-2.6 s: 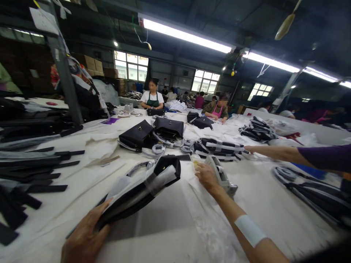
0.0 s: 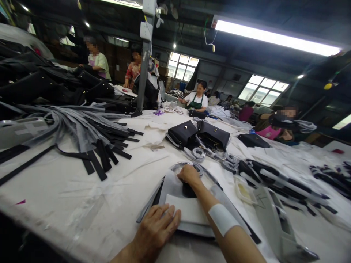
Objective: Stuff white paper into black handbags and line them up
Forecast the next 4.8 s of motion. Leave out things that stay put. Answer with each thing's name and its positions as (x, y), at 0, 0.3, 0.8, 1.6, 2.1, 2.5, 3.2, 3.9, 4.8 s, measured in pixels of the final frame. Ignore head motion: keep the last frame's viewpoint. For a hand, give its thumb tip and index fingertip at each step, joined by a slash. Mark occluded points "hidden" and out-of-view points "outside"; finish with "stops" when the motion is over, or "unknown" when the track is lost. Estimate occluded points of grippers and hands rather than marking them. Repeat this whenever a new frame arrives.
left hand: (173, 225)/(181, 214) (173, 220)/(180, 211) (172, 221)/(180, 211) (172, 219)/(179, 210) (172, 212)/(179, 203) (168, 211)/(180, 196) (174, 214)/(180, 208) (174, 211)/(182, 207) (179, 214)/(179, 216)

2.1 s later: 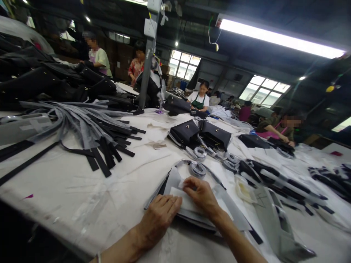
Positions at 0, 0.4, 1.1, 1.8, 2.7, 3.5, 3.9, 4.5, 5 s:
left hand: (176, 208)/(183, 199) (172, 207)/(184, 193) (178, 210)/(183, 205) (178, 207)/(186, 203) (182, 210)/(182, 212) (182, 200)/(186, 199) (189, 219)/(192, 209) stops
right hand: (185, 186)/(183, 185) (191, 201)/(185, 200) (190, 234)/(183, 226) outside (186, 195)/(184, 198) (187, 197)/(186, 200) (188, 195)/(185, 195) (203, 174)/(196, 167) (305, 231)/(310, 243)

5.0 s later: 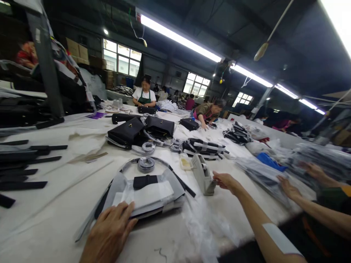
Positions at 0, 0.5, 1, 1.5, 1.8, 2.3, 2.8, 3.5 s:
left hand: (130, 216)/(135, 204) (131, 216)/(135, 204) (133, 220)/(135, 205) (136, 221)/(136, 205) (136, 220)/(135, 205) (136, 221)/(136, 205) (130, 220)/(135, 205) (127, 218)/(132, 206)
right hand: (213, 172)/(215, 178) (218, 178)/(220, 182) (183, 185)/(186, 189) (130, 200)/(130, 198) (131, 199)/(130, 191) (130, 186)/(130, 188) (132, 200)/(130, 189) (158, 204)/(157, 186)

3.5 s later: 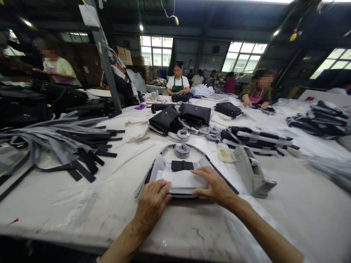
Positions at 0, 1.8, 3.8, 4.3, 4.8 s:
black handbag wrapped in white paper: (181, 178) (191, 188) hidden hidden hidden
black handbag with gold clasp: (164, 120) (164, 120) (164, 120) (162, 109) (157, 88)
left hand: (167, 192)/(171, 184) (164, 171)/(153, 183) (162, 129)/(162, 131) unknown
right hand: (195, 188)/(193, 171) (212, 192)/(200, 192) unknown

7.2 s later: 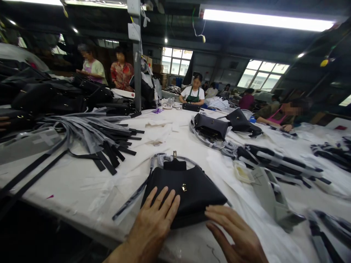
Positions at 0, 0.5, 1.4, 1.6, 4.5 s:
left hand: (166, 214)/(180, 199) (167, 209)/(183, 199) (167, 210)/(174, 192) (168, 208)/(178, 192) (172, 127)/(178, 122)
right hand: (210, 220)/(203, 207) (202, 216)/(198, 212) (186, 187)/(178, 181) (186, 216)/(177, 185) (170, 201)/(163, 193)

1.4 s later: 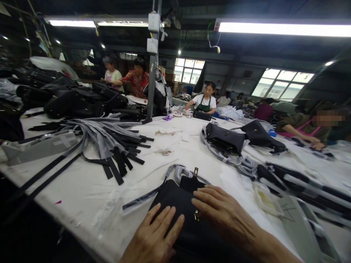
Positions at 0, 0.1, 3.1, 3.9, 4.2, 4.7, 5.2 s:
white paper sheet: hidden hidden (188, 139) (212, 188) (202, 203) (188, 196) (192, 201)
left hand: (175, 240)/(183, 218) (175, 236)/(188, 217) (184, 139)/(190, 134) (200, 206)/(207, 198) (182, 222)/(193, 212) (184, 225)/(193, 218) (185, 239)/(197, 230)
right hand: (199, 215)/(189, 205) (198, 255)/(187, 208) (178, 225)/(171, 214) (174, 257)/(173, 215) (174, 253)/(179, 230) (203, 224)/(197, 211) (209, 236)/(199, 228)

